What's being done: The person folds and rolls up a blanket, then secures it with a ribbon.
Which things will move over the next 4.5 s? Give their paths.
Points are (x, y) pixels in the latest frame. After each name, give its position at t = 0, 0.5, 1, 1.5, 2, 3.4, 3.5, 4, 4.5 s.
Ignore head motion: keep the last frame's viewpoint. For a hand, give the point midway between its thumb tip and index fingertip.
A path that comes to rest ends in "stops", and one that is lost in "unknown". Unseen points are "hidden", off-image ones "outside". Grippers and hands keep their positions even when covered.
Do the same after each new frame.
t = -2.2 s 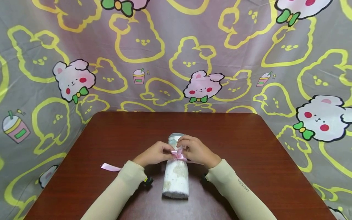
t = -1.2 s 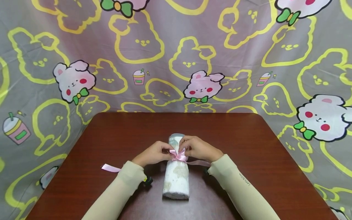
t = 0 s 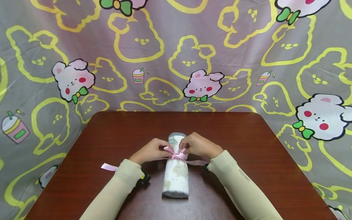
left hand: (172, 155) (171, 155) (171, 154) (170, 153) (168, 151) (164, 152) (165, 152) (167, 147) (161, 148)
right hand: (182, 153) (181, 153) (183, 153) (184, 151) (187, 150) (192, 150) (192, 150) (191, 149) (194, 147)

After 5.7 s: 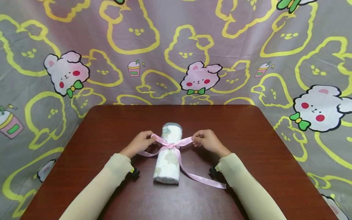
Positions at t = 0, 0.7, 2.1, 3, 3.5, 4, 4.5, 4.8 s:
rolled white patterned blanket: (169, 153) (168, 152) (168, 152) (168, 152) (170, 152) (173, 150) (174, 143) (174, 142)
pink satin ribbon: (171, 146) (171, 145) (170, 144) (171, 144) (172, 144) (175, 142) (176, 136) (175, 134)
left hand: (156, 139) (151, 144) (152, 149) (158, 149) (161, 156) (165, 154) (167, 144) (167, 142)
right hand: (192, 140) (194, 144) (190, 135) (191, 143) (190, 144) (183, 157) (181, 150) (180, 147)

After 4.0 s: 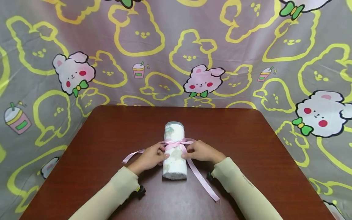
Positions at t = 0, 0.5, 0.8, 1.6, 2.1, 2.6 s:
rolled white patterned blanket: (175, 151) (176, 144) (176, 143) stops
pink satin ribbon: (177, 144) (178, 138) (177, 136) stops
left hand: (167, 154) (169, 145) (169, 143) (148, 147) (146, 164) unknown
right hand: (184, 158) (183, 151) (182, 149) (187, 150) (189, 150) unknown

